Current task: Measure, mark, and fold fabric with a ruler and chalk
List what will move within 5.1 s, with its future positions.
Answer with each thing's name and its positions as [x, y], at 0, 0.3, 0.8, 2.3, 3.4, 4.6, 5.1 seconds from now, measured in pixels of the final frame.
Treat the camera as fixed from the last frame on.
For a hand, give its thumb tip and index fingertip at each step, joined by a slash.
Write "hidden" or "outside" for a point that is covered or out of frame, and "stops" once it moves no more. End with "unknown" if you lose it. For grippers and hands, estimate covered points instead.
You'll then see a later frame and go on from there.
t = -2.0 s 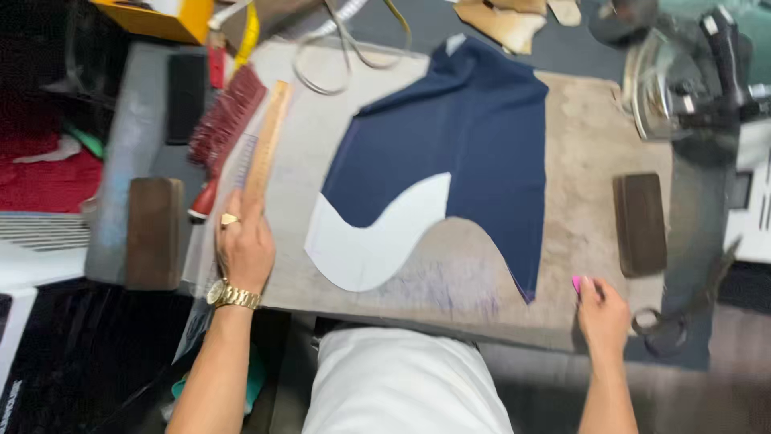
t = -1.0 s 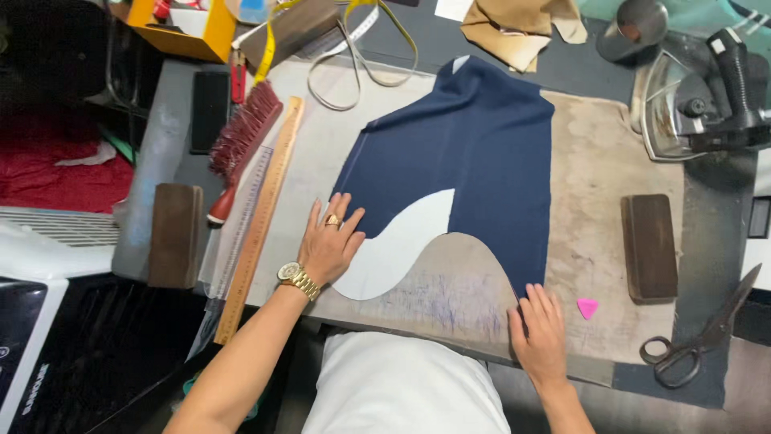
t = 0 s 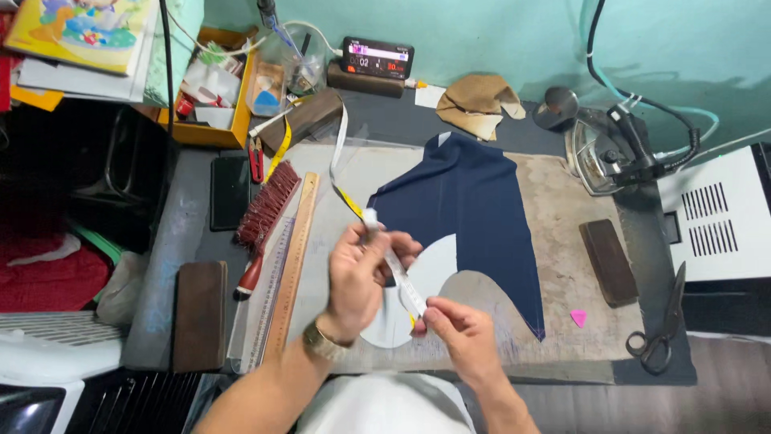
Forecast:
yellow and white measuring tape: [364, 219] [375, 268] [390, 259] [351, 241] [367, 266] [406, 283] [492, 302]
left hand: [387, 235]/[384, 230] [332, 224]/[317, 191] [410, 330]/[410, 341] [351, 156]/[344, 150] [316, 288]/[317, 302] [507, 341]/[509, 332] [477, 295]/[468, 287]
right hand: [428, 315]/[422, 301] [420, 340]/[411, 321] [423, 338]/[407, 314] [345, 270]/[349, 279] [454, 243]/[450, 242] [503, 343]/[503, 334] [534, 355]/[525, 350]

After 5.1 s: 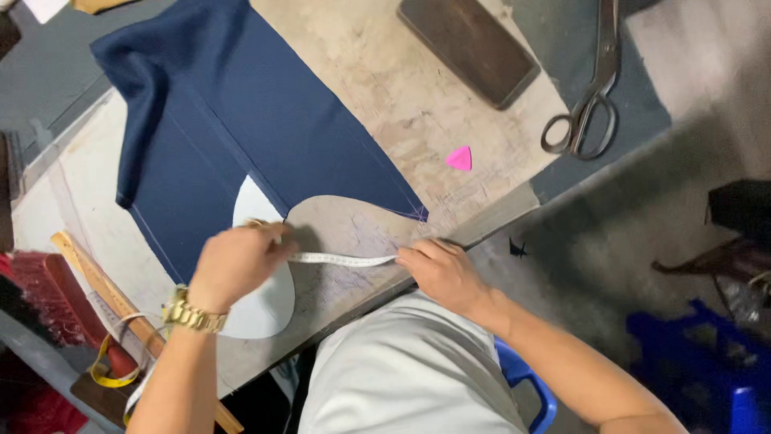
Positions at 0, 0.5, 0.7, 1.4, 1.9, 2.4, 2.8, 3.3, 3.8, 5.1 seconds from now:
yellow and white measuring tape: [301, 257] [244, 228] [257, 221] [266, 216] [266, 216] [259, 218] [258, 219] [251, 220] [246, 222] [228, 231]
left hand: [292, 250]/[286, 239] [395, 242]/[403, 236] [402, 217]/[404, 211] [405, 218]/[406, 215] [404, 219]/[406, 216] [403, 217]/[406, 214] [384, 213]/[386, 209] [382, 213]/[386, 211] [379, 213]/[385, 210] [361, 208]/[362, 207]
right hand: [401, 260]/[394, 255] [413, 242]/[405, 238] [426, 220]/[429, 226] [426, 214]/[426, 224] [425, 212]/[426, 223] [418, 213]/[415, 221] [422, 212]/[417, 220] [418, 212]/[415, 220] [416, 213]/[415, 221] [394, 205]/[394, 219]

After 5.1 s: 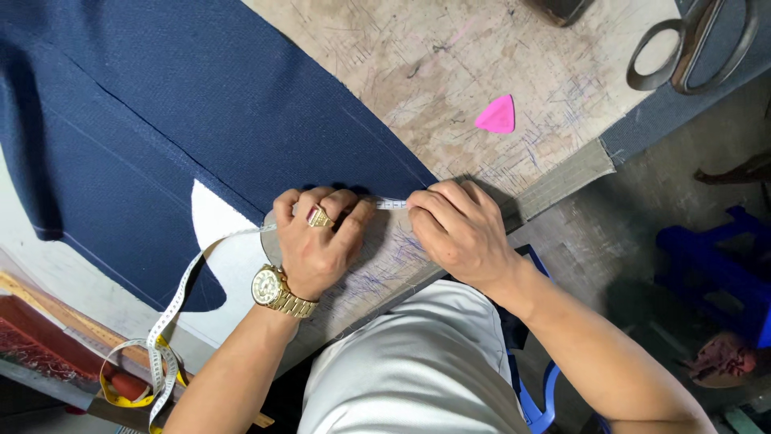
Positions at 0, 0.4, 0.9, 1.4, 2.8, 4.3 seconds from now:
yellow and white measuring tape: [183, 287] [182, 285] [182, 284] [171, 293] [171, 294] [154, 299]
left hand: [368, 210]/[369, 205] [366, 211]/[369, 202] [356, 218]/[369, 200] [359, 207]/[369, 199] [335, 200]/[336, 197] [342, 198]/[346, 191]
right hand: [414, 206]/[416, 220] [411, 206]/[418, 221] [412, 205]/[416, 220] [385, 205]/[387, 217] [379, 199]/[388, 215] [355, 200]/[363, 210]

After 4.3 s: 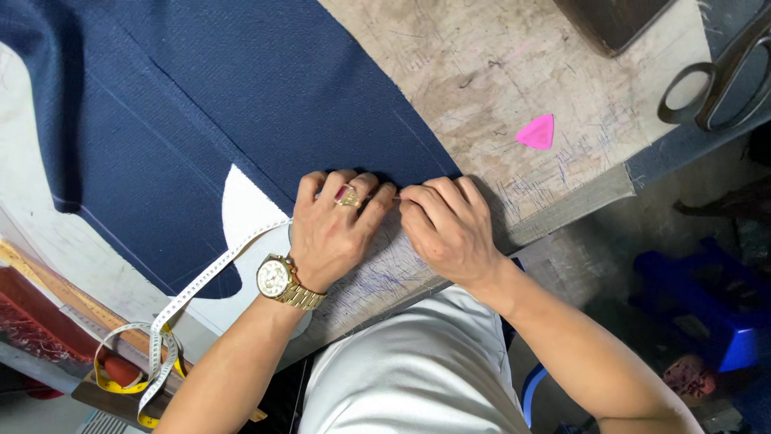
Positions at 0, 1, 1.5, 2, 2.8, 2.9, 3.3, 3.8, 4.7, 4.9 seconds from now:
yellow and white measuring tape: [200, 282] [186, 276] [183, 279] [154, 301] [141, 300] [141, 299] [140, 298] [140, 301] [154, 344] [152, 344]
left hand: [388, 198]/[391, 191] [350, 196]/[351, 196] [350, 191]/[348, 192] [340, 195]/[344, 196] [297, 217]/[303, 210] [295, 214]/[303, 208] [294, 207]/[302, 203] [292, 203]/[301, 201] [270, 231]/[268, 225] [272, 230]/[266, 225]
right hand: [404, 200]/[407, 211] [398, 195]/[403, 209] [397, 197]/[403, 211] [347, 197]/[359, 207] [347, 192]/[348, 199] [348, 193]/[351, 199] [346, 190]/[350, 195] [339, 194]/[344, 198] [297, 193]/[321, 206] [298, 200]/[320, 207]

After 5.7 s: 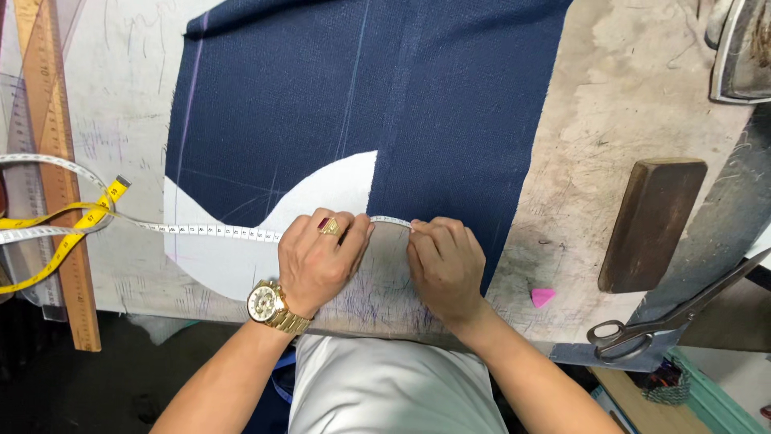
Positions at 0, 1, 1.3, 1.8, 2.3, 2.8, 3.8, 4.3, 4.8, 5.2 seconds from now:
yellow and white measuring tape: [169, 228] [151, 232] [145, 233] [139, 254] [137, 254] [132, 256] [127, 264] [119, 267] [124, 269] [129, 269]
left hand: [367, 223]/[365, 222] [353, 219]/[359, 222] [341, 228]/[337, 230] [319, 241]/[319, 244] [313, 237]/[317, 241] [305, 233]/[319, 239] [283, 262]/[287, 262] [273, 268]/[288, 266] [257, 297]/[274, 288] [262, 294]/[277, 287]
right hand: [402, 229]/[410, 235] [379, 230]/[378, 230] [365, 230]/[369, 230] [361, 229]/[366, 232] [361, 226]/[363, 233] [335, 238]/[339, 237] [333, 236]/[339, 242] [289, 265]/[306, 257] [293, 262]/[314, 257] [301, 256]/[318, 255]

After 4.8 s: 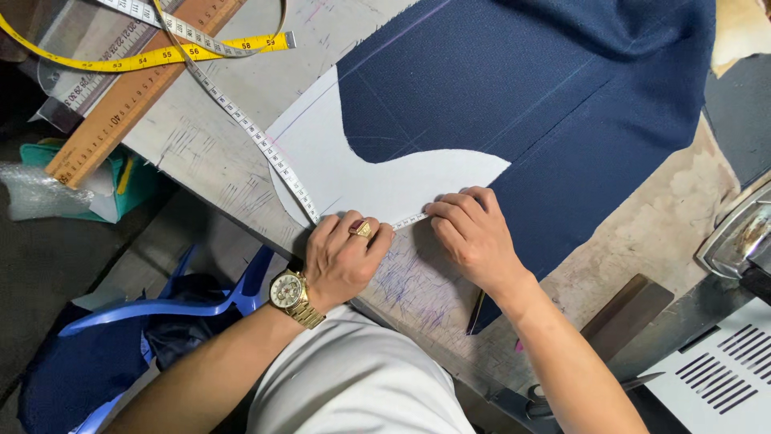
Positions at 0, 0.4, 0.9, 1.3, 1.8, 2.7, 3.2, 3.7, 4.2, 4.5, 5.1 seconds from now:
yellow and white measuring tape: [253, 130] [253, 133] [254, 135] [242, 142] [236, 145] [174, 152] [168, 145] [167, 143] [160, 136] [161, 136] [174, 132]
left hand: [382, 234]/[384, 233] [383, 233]/[385, 234] [382, 229]/[383, 232] [350, 245]/[355, 241] [344, 241]/[349, 242] [322, 237]/[326, 239] [329, 241]/[327, 241] [302, 231]/[303, 231] [300, 226]/[296, 228] [292, 225]/[291, 224] [291, 216]/[292, 213]
right hand: [431, 220]/[434, 225] [433, 218]/[435, 225] [401, 239]/[405, 238] [400, 239]/[408, 238] [382, 247]/[390, 248] [364, 247]/[375, 250] [333, 249]/[338, 253] [337, 248]/[341, 253] [311, 247]/[316, 254] [309, 242]/[310, 251] [315, 241]/[316, 252]

